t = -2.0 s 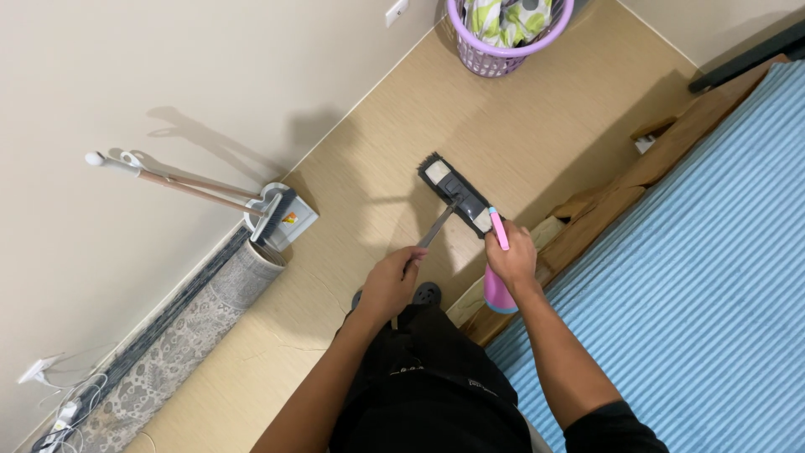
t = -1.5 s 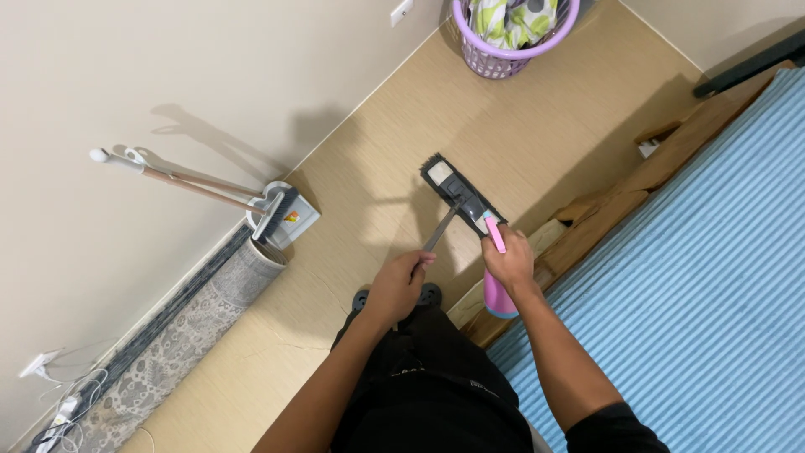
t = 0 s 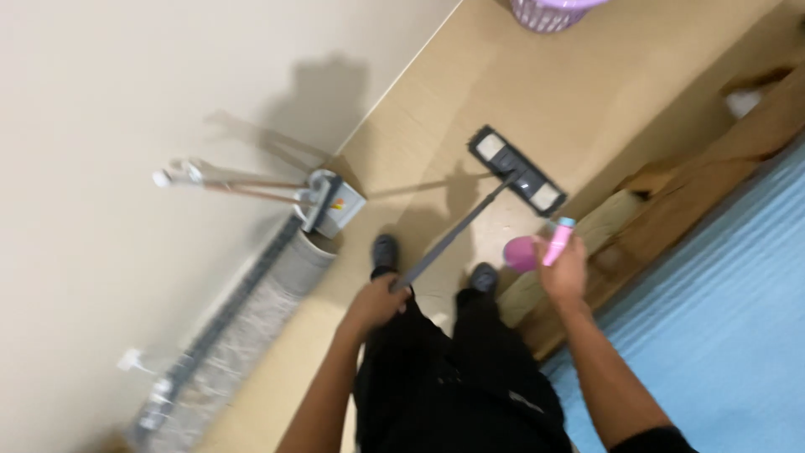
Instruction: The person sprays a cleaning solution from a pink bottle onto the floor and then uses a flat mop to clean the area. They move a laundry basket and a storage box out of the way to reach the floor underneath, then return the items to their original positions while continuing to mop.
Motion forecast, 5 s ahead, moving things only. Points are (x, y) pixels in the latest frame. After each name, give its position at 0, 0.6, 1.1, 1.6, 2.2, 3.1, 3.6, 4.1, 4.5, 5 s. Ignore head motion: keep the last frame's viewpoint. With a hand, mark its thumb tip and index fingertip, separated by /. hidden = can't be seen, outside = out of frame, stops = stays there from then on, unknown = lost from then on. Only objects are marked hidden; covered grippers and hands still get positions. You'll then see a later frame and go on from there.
flat mop with gray handle: (514, 174) (509, 182) (494, 211) (474, 249) (475, 208) (464, 80) outside outside (551, 15) outside
pink spray bottle: (533, 250) (488, 265) (483, 272) stops
left hand: (408, 291)/(405, 288) (283, 309)/(273, 315) unknown
right hand: (531, 241)/(552, 231) (492, 265)/(496, 273) (479, 297)/(496, 296) (392, 427)/(410, 416) (416, 373)/(438, 357) (558, 233)/(556, 218) (554, 132)/(556, 126) (685, 57)/(675, 56) outside outside

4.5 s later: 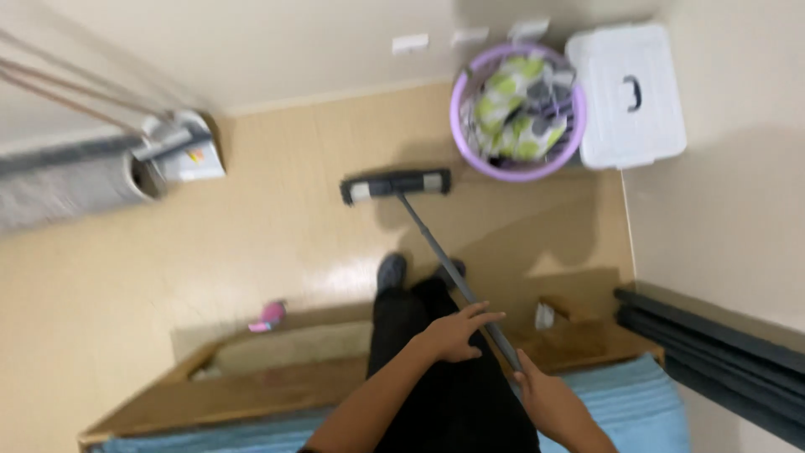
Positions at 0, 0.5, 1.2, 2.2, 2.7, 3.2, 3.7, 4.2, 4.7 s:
flat mop with gray handle: (398, 187) (379, 93) (371, 284) (379, 265) (399, 159) (421, 294) (479, 293) (490, 280) (439, 207)
left hand: (476, 358)/(500, 315) (460, 210)/(461, 191) (505, 226)/(494, 235) (499, 163)/(492, 158) (529, 99)/(522, 98) (518, 181)/(512, 179) (564, 181)/(557, 180) (569, 148)/(567, 153) (513, 124)/(511, 126)
right hand: (520, 376)/(521, 352) (476, 222)/(475, 210) (550, 227)/(533, 222) (550, 134)/(539, 123) (580, 97)/(580, 92) (566, 157)/(555, 154) (639, 181)/(622, 170) (639, 139)/(627, 124) (568, 131)/(572, 116)

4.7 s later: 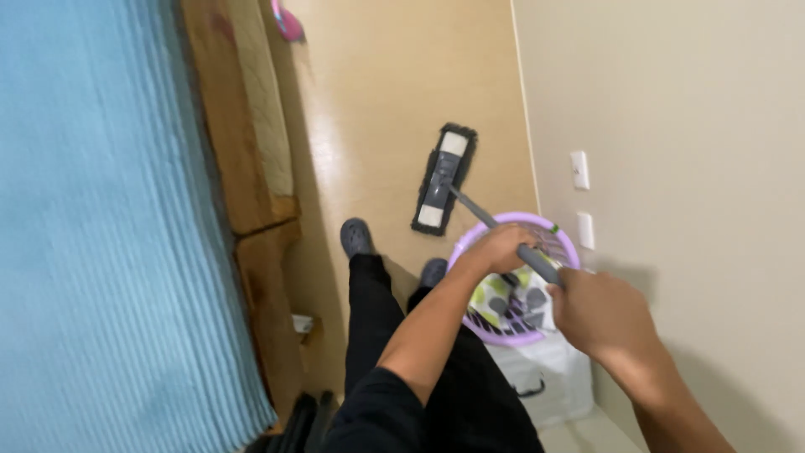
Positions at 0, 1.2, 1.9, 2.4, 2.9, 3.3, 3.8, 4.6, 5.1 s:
flat mop with gray handle: (445, 181) outside outside outside outside (522, 141) (533, 40) (520, 38) (530, 102)
left hand: (525, 258)/(523, 257) (622, 45)/(617, 48) (442, 64)/(435, 60) (538, 149)/(546, 145) (510, 179)/(517, 174) (553, 323)/(558, 317) (519, 201)/(526, 198) (514, 212)/(523, 204) (567, 277)/(571, 263)
right hand: (553, 290)/(564, 294) outside outside (565, 201)/(561, 216) (528, 223)/(517, 236) (584, 389)/(578, 405) (533, 245)/(522, 258) (531, 250)/(526, 265) (613, 308)/(609, 316)

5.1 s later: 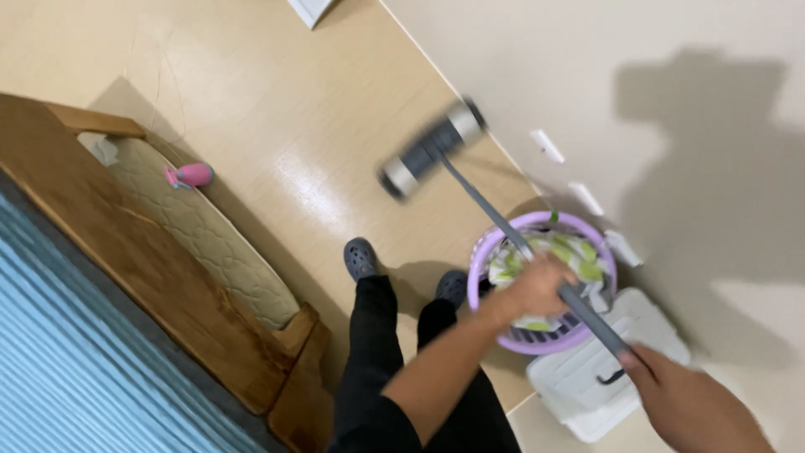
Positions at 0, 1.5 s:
flat mop with gray handle: (434, 150) (153, 40)
left hand: (570, 307)/(567, 290) (308, 160)/(312, 144)
right hand: (627, 359)/(630, 354) (350, 197)/(354, 168)

